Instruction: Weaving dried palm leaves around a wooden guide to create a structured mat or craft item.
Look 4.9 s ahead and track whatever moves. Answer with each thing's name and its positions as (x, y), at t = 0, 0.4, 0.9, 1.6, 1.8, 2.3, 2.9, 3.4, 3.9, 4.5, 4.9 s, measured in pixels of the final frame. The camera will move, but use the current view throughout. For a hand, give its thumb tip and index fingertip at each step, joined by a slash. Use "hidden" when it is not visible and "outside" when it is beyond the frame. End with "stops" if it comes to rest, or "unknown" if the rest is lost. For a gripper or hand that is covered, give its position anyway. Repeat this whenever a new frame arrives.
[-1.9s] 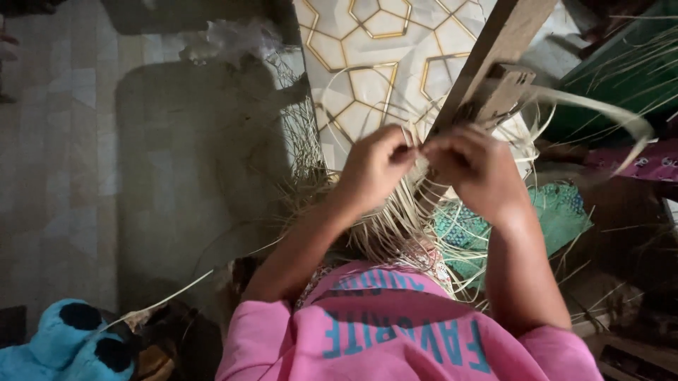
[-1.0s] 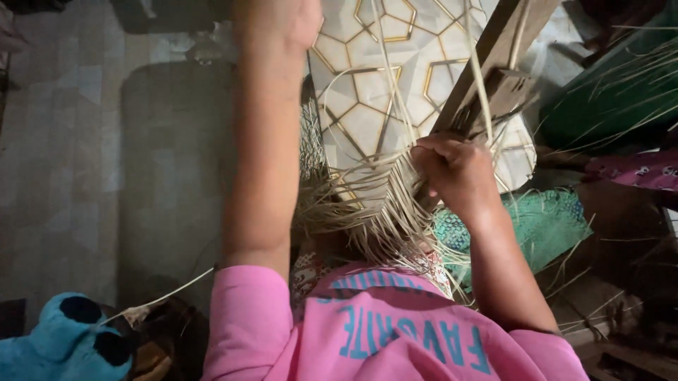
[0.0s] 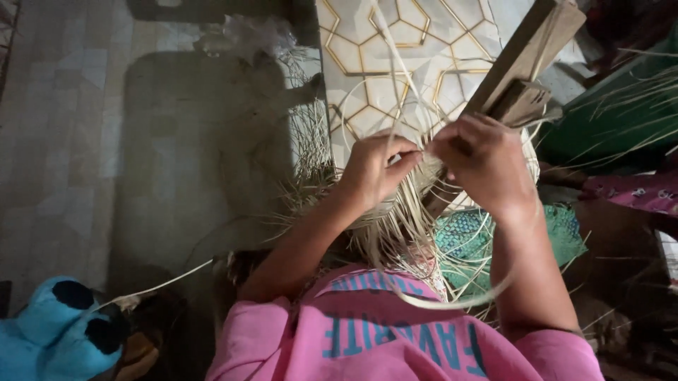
long dried palm strip: (445, 305) (496, 245) (492, 265) (443, 315) (421, 303) (519, 235) (469, 187) (466, 161) (537, 99) (351, 199) (321, 101)
left hand: (417, 159)/(418, 156) (419, 164)/(421, 158) (421, 164)/(425, 159) (421, 165)/(428, 160) (421, 169)/(427, 162) (419, 159)/(418, 150) (418, 159)/(420, 153) (430, 162)/(426, 159) (431, 155)/(432, 151) (453, 125)/(448, 129) unknown
right hand: (432, 145)/(431, 145) (417, 143)/(416, 139) (442, 183)/(444, 175) (429, 177)/(437, 176) (434, 168)/(436, 162) (430, 151)/(437, 145) (443, 188)/(438, 180) (429, 151)/(430, 142) (525, 135)/(538, 137) (624, 85)/(629, 59) (661, 54)/(656, 64)

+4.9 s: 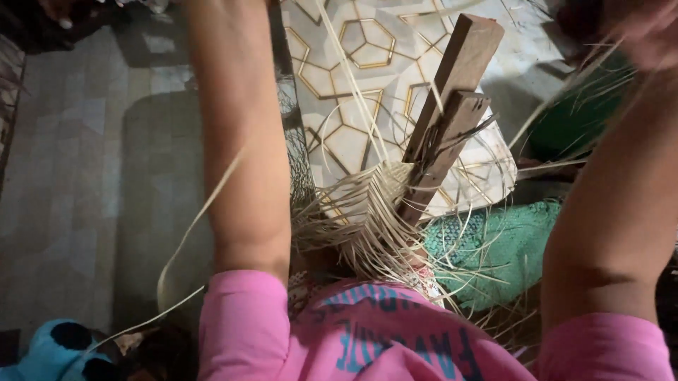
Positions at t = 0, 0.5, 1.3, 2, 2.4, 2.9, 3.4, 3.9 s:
woven palm leaf mat: (376, 206) (374, 205) (380, 221) (381, 223) (385, 225) (383, 221) (386, 225) (390, 225)
long dried palm strip: (291, 124) (279, 78) (266, 63) hidden hidden hidden hidden hidden
short wooden slat: (441, 155) (441, 155) (441, 155) (448, 141) stops
dark binding strip: (453, 142) (453, 142) (453, 142) (453, 142) (453, 142) (453, 142) (504, 137) (489, 127)
right hand: (594, 48)/(593, 56) (471, 163)/(493, 173) (427, 175)/(447, 165) (415, 182)/(442, 164) (421, 179)/(447, 162) (435, 174)/(469, 153) (560, 115)/(552, 134) (440, 170)/(447, 158)

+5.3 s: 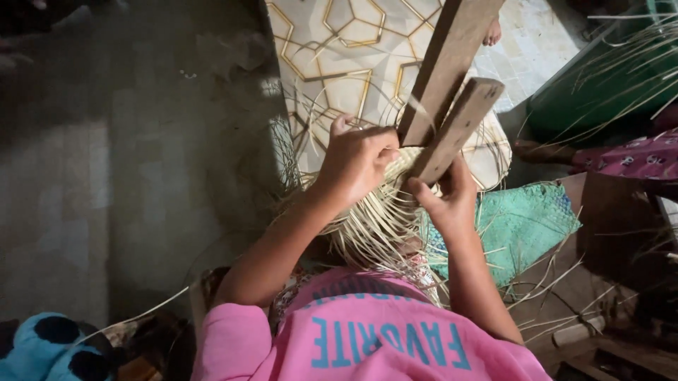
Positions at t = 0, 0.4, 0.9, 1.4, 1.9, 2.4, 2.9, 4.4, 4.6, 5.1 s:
woven palm leaf mat: (379, 201) (375, 202) (374, 194) (374, 194) (374, 194) (374, 194) (374, 194) (355, 202) (356, 204) (353, 197)
short wooden slat: (450, 140) (446, 141) (444, 197) (427, 272) stops
dark binding strip: hidden hidden (475, 145) (499, 235) outside hidden hidden hidden hidden hidden
left hand: (387, 162)/(389, 159) (385, 142)/(390, 140) (330, 201)/(337, 194) (344, 234)/(362, 228) outside (405, 296)/(395, 300) (327, 227)/(336, 222) (371, 150)/(355, 161) (368, 143)/(362, 152) (329, 162)/(328, 154)
right hand: (410, 182)/(435, 165) (403, 178)/(427, 154) (476, 150)/(472, 140) (629, 167)/(604, 182) (604, 379)/(575, 358) (524, 297)/(516, 292) (520, 282)/(524, 282) (404, 149)/(393, 152) (401, 146)/(388, 149) (371, 150)/(384, 158)

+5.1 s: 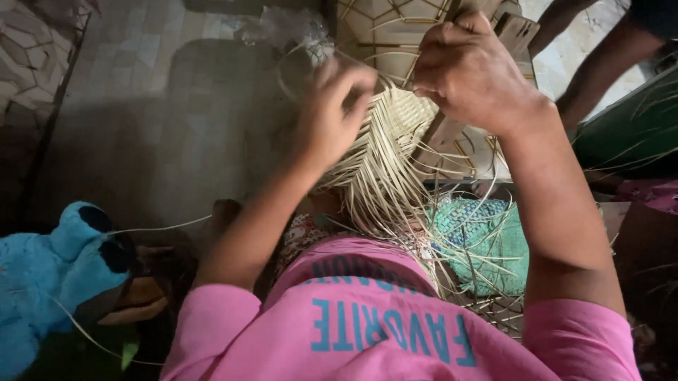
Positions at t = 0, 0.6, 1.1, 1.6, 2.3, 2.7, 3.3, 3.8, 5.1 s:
woven palm leaf mat: (386, 143) (391, 142) (401, 143) (398, 144) (390, 137) (387, 138) stops
left hand: (371, 95)/(373, 82) (359, 128)/(366, 115) (386, 144)/(390, 131) (373, 157)/(380, 154) (356, 139)/(353, 152) (358, 145)/(350, 153) (355, 146)/(358, 125) (354, 145)/(358, 148) (344, 132)/(355, 121)
right hand: (414, 89)/(425, 96) (416, 98)/(420, 97) (409, 92)/(417, 97) (410, 99)/(404, 96) (403, 98)/(397, 100) (406, 94)/(405, 96) (403, 91)/(407, 96) (403, 91)/(403, 95) (400, 92)/(400, 95)

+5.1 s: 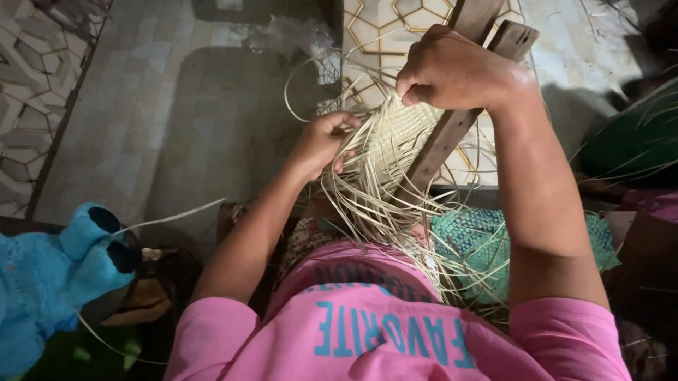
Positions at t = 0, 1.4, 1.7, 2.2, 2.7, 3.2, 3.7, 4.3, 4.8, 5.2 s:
left hand: (347, 138)/(358, 127) (352, 139)/(363, 127) (359, 136)/(362, 134) (359, 134)/(363, 129) (361, 135)/(364, 129) (360, 134)/(364, 130) (357, 133)/(362, 133) (355, 133)/(360, 131) (354, 134)/(359, 134) (359, 142)/(362, 143)

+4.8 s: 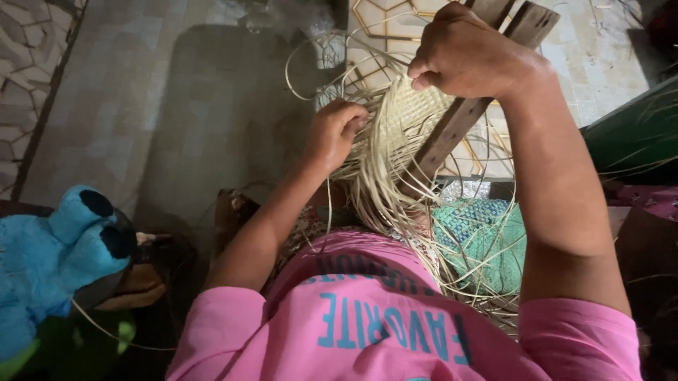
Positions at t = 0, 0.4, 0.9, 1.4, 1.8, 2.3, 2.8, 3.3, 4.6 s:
short wooden slat: (468, 108) (468, 108) (468, 108) (468, 108) (468, 108) (468, 108) (468, 108) (468, 108) (490, 108)
left hand: (359, 119)/(365, 119) (365, 128)/(369, 129) (359, 135)/(364, 135) (365, 134)/(366, 127) (370, 132)/(370, 132) (370, 129)/(373, 127) (368, 129)/(372, 124) (363, 133)/(368, 127) (439, 96)/(440, 83)
right hand: (417, 85)/(412, 88) (415, 83)/(414, 90) (419, 83)/(423, 92) (418, 87)/(416, 91) (414, 87)/(412, 90) (421, 97)/(415, 89) (422, 95)/(416, 90) (422, 97)/(417, 93) (463, 135)/(481, 112)

